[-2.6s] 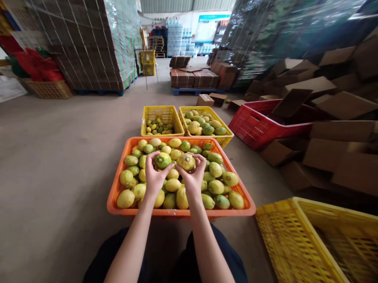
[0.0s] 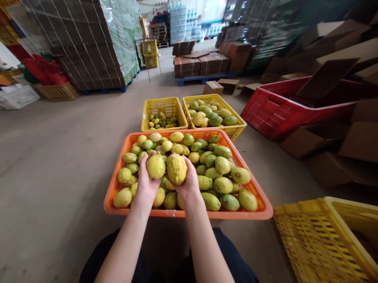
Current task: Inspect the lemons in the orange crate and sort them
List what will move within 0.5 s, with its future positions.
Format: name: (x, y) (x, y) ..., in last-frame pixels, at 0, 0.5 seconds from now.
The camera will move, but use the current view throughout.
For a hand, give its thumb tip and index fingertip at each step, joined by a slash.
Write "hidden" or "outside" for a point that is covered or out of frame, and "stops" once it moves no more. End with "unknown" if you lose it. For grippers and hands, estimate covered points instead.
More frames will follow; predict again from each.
smooth yellow-green lemon: (156, 166) (163, 175)
left hand: (147, 154)/(152, 150) (158, 169)/(161, 165)
right hand: (180, 156)/(176, 156) (188, 158)/(184, 159)

